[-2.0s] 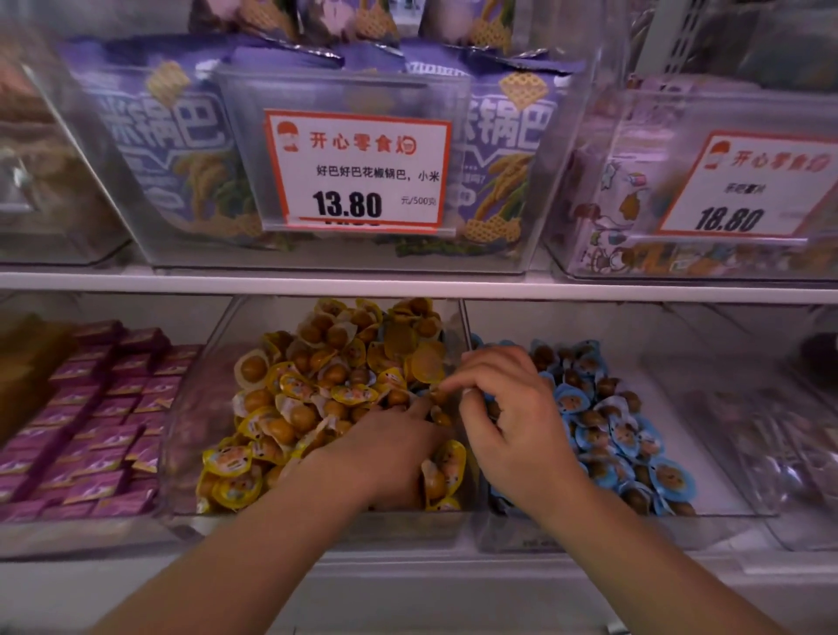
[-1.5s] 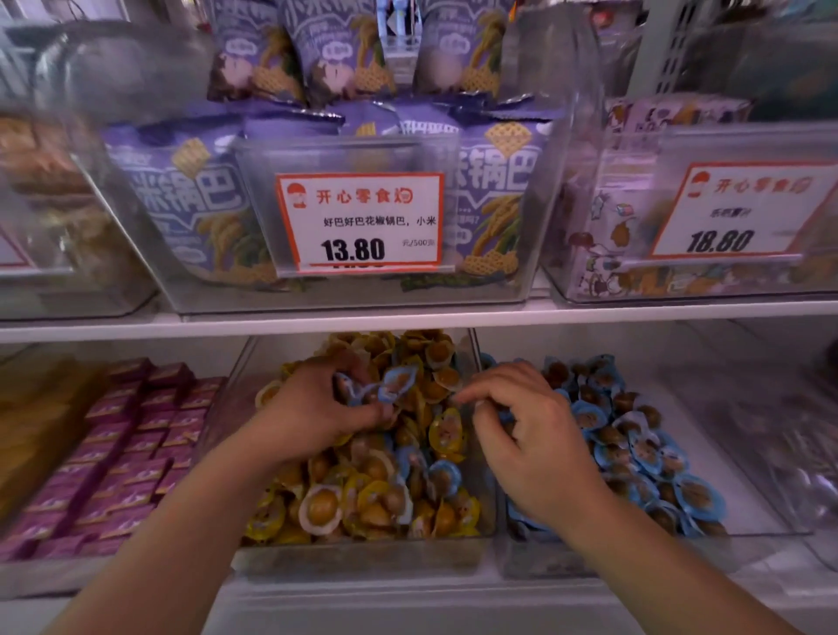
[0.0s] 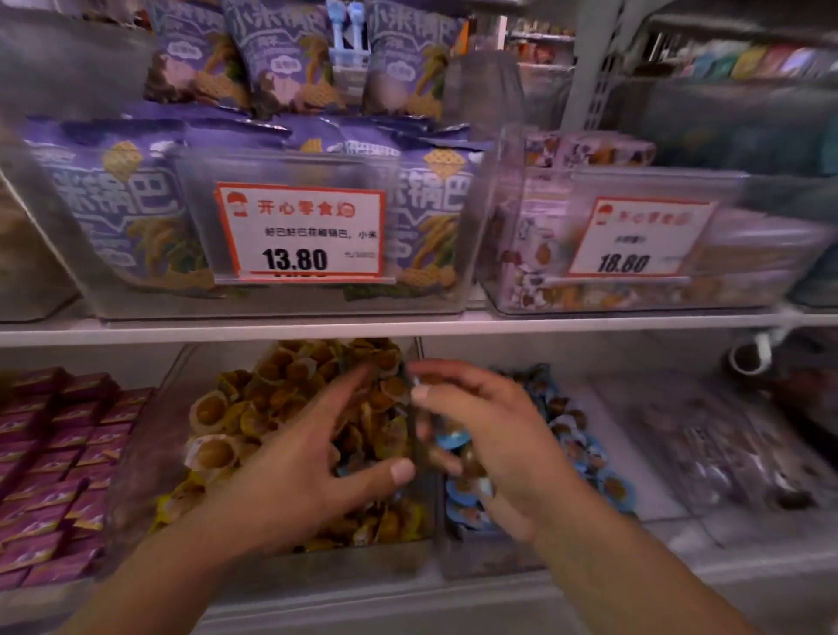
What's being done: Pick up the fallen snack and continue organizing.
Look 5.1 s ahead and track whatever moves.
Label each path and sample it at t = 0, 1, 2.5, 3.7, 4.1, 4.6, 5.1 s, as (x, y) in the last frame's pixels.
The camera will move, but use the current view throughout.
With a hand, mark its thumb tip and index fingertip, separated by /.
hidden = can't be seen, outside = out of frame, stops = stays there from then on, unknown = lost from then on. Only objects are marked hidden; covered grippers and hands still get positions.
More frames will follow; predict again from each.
bunch of blue-wrapped egg snacks: (354, 472) (354, 472) (347, 455) hidden (513, 380) hidden hidden
left hand: (403, 469)/(383, 361) (308, 438)/(304, 426) (375, 474)/(382, 455) (447, 396)/(461, 390) (399, 377)/(417, 371) (415, 518)/(415, 459) (356, 398)/(370, 398)
right hand: (412, 391)/(403, 374) (406, 430)/(371, 411) (408, 433)/(377, 417) (440, 379)/(402, 368) (512, 360)/(498, 360) (423, 405)/(409, 395) (424, 398)/(409, 392)

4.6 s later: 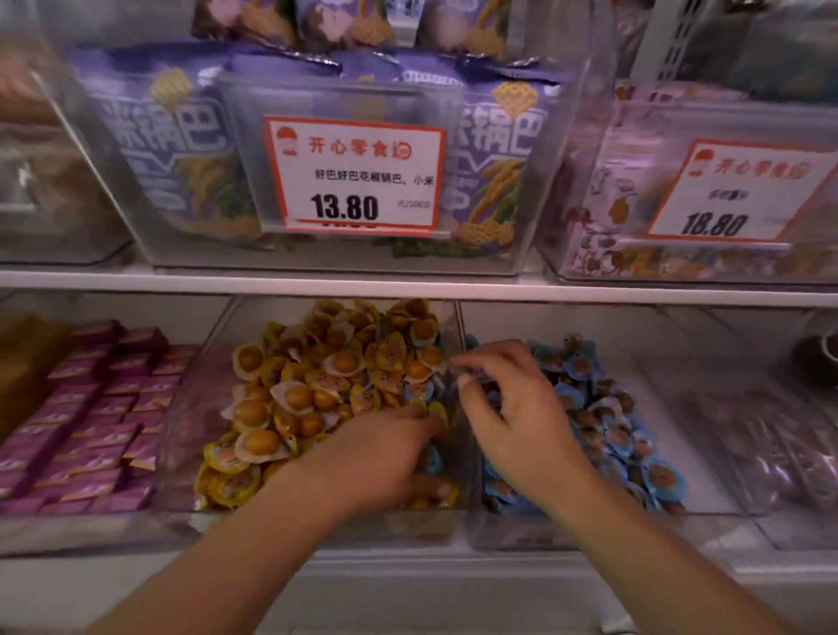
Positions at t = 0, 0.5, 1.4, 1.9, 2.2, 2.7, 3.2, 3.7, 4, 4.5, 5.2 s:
bunch of blue-wrapped egg snacks: (431, 458) hidden hidden hidden hidden (267, 372) (327, 385) (503, 392) (570, 386) hidden hidden
left hand: (448, 487)/(450, 430) (393, 364)/(407, 365) (436, 399)/(435, 387) (413, 425)/(391, 418) (400, 431)/(397, 402) (278, 353)/(292, 364) (311, 336)/(339, 346) (492, 388)/(478, 320) (513, 398)/(514, 333) (426, 436)/(437, 411) (432, 365)/(398, 320)
right hand: (463, 375)/(448, 364) (464, 368)/(449, 361) (464, 374)/(447, 355) (452, 352)/(437, 337) (390, 434)/(375, 367) (387, 426)/(389, 393) (372, 363)/(349, 369) (479, 355)/(453, 350) (560, 347)/(545, 350) (513, 358)/(505, 328) (448, 386)/(427, 360)

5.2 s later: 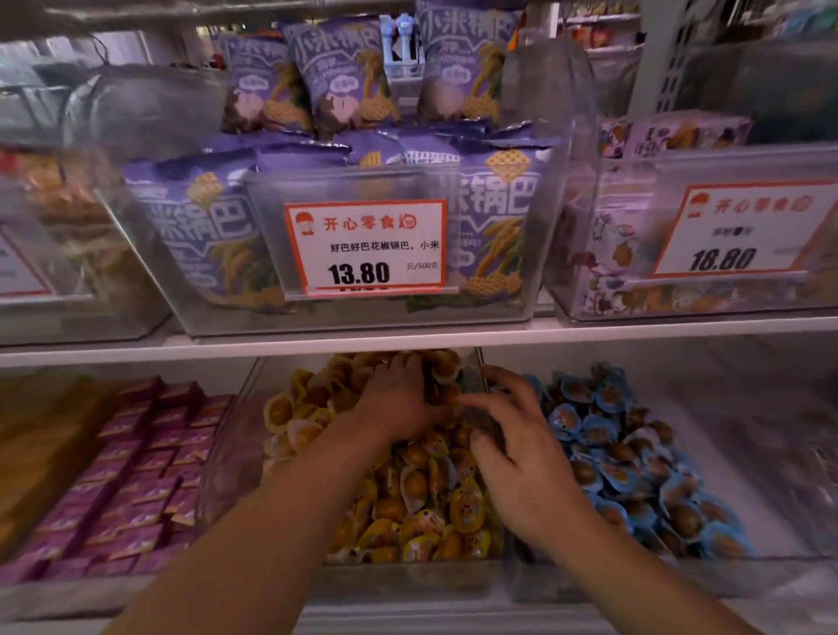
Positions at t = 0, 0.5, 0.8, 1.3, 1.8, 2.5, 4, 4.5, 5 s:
blue-wrapped egg snack: hidden hidden (404, 409) (309, 438) (306, 434) (300, 426) hidden hidden hidden
bunch of blue-wrapped egg snacks: hidden hidden hidden hidden hidden hidden hidden (377, 445) (327, 414)
left hand: (456, 403)/(420, 359) (460, 425)/(464, 397) (433, 449)/(431, 437) (306, 395)/(335, 400) (342, 472)/(334, 473) (336, 401)/(330, 415) (468, 512)/(456, 457) (380, 448)/(365, 440) (322, 411)/(306, 387)
right hand: (473, 427)/(450, 401) (468, 430)/(448, 404) (465, 433)/(452, 405) (443, 421)/(422, 406) (421, 438)/(425, 431) (435, 409)/(421, 403) (488, 384)/(469, 382) (405, 453)/(410, 429) (403, 376)/(408, 394)

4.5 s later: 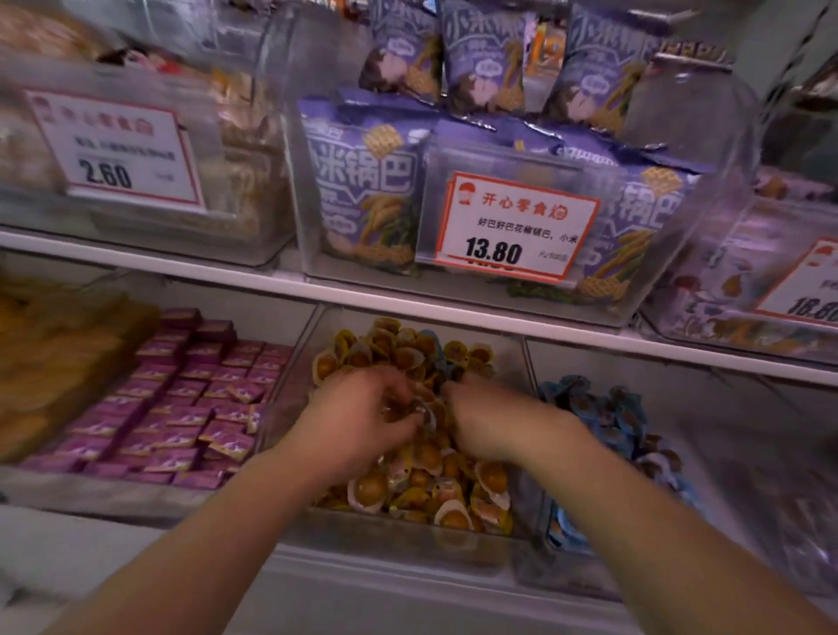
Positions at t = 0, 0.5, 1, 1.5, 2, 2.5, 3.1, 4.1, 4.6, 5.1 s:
bunch of blue-wrapped egg snacks: (422, 414) (381, 375) (350, 363) (353, 390) (389, 433) (348, 387) (350, 385) hidden hidden hidden
bunch of blue-wrapped egg snacks: hidden hidden hidden hidden hidden hidden hidden hidden (403, 456) (385, 389)
bunch of blue-wrapped egg snacks: hidden hidden hidden hidden hidden hidden hidden hidden (468, 444) (437, 394)
left hand: (425, 417)/(411, 407) (379, 371)/(363, 346) (352, 361)/(353, 340) (363, 386)/(370, 375) (419, 456)/(406, 425) (367, 386)/(370, 369) (370, 383)/(373, 358) (488, 412)/(505, 403) (418, 474)/(426, 441) (374, 383)/(385, 375)
right hand: (439, 428)/(442, 407) (438, 357)/(435, 374) (418, 331)/(405, 343) (413, 421)/(401, 392) (416, 433)/(413, 397) (444, 435)/(421, 398) (380, 425)/(394, 390) (675, 427)/(663, 434) (582, 382)/(563, 382) (422, 432)/(415, 411)

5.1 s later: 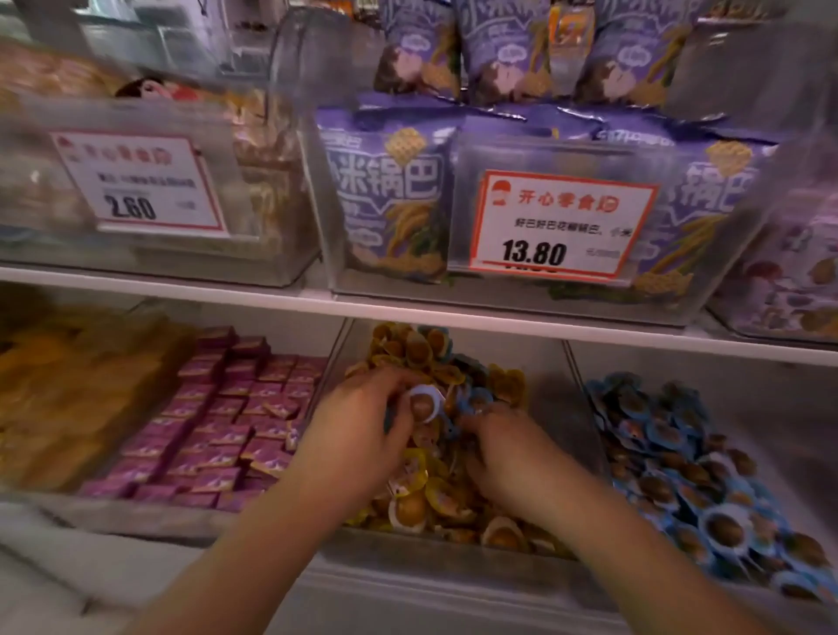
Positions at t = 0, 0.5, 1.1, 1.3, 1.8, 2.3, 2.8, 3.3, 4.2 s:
bunch of blue-wrapped egg snacks: (423, 403) (416, 421) (408, 442) (401, 432) (401, 419) (406, 445) (503, 431) hidden hidden
bunch of blue-wrapped egg snacks: (477, 403) (469, 434) (450, 416) (442, 415) (485, 403) (479, 407) (507, 445) (704, 417) hidden
left hand: (411, 397)/(421, 388) (413, 417)/(408, 406) (418, 447)/(419, 426) (398, 448)/(411, 424) (402, 419)/(419, 388) (414, 458)/(431, 429) (493, 405)/(504, 359) (524, 405)/(527, 398) (398, 417)/(421, 388)
right hand: (463, 444)/(454, 422) (452, 446)/(450, 417) (430, 421)/(433, 399) (425, 430)/(431, 407) (477, 392)/(474, 387) (471, 386)/(452, 387) (484, 360)/(446, 381) (711, 376)/(691, 388) (440, 406)/(471, 360)

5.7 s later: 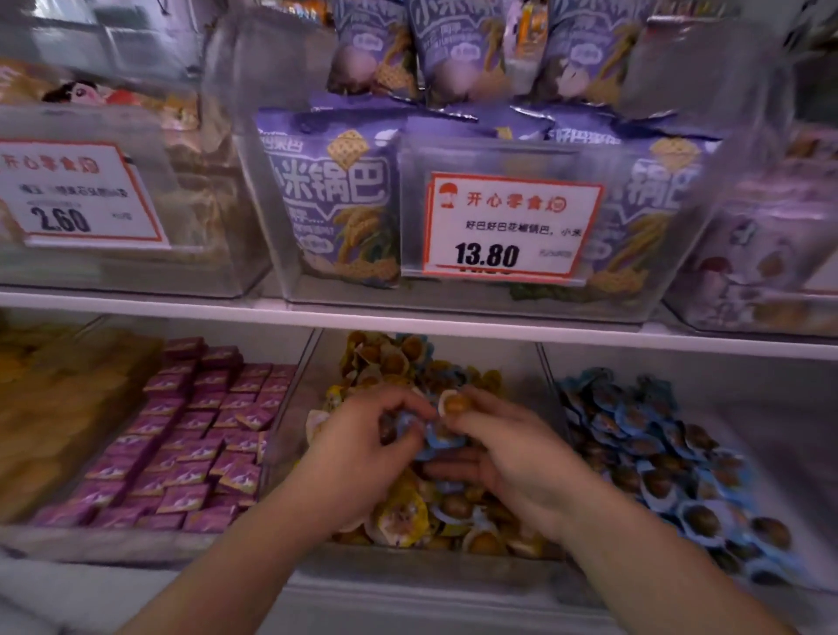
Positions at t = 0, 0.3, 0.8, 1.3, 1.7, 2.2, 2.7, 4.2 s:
bunch of blue-wrapped egg snacks: (414, 429) (392, 410) (401, 476) (391, 432) (508, 434) (652, 404) hidden hidden
left hand: (424, 426)/(440, 411) (374, 386)/(395, 374) (422, 418)/(431, 423) (392, 383)/(413, 371) (480, 400)/(511, 367) (481, 470)/(487, 445) (443, 452)/(462, 428) (344, 385)/(375, 395)
right hand: (437, 423)/(444, 392) (437, 434)/(418, 391) (424, 543)/(404, 472) (447, 423)/(433, 416) (476, 393)/(454, 383) (625, 380)/(635, 353) (485, 535)/(501, 505) (367, 333)/(360, 354)

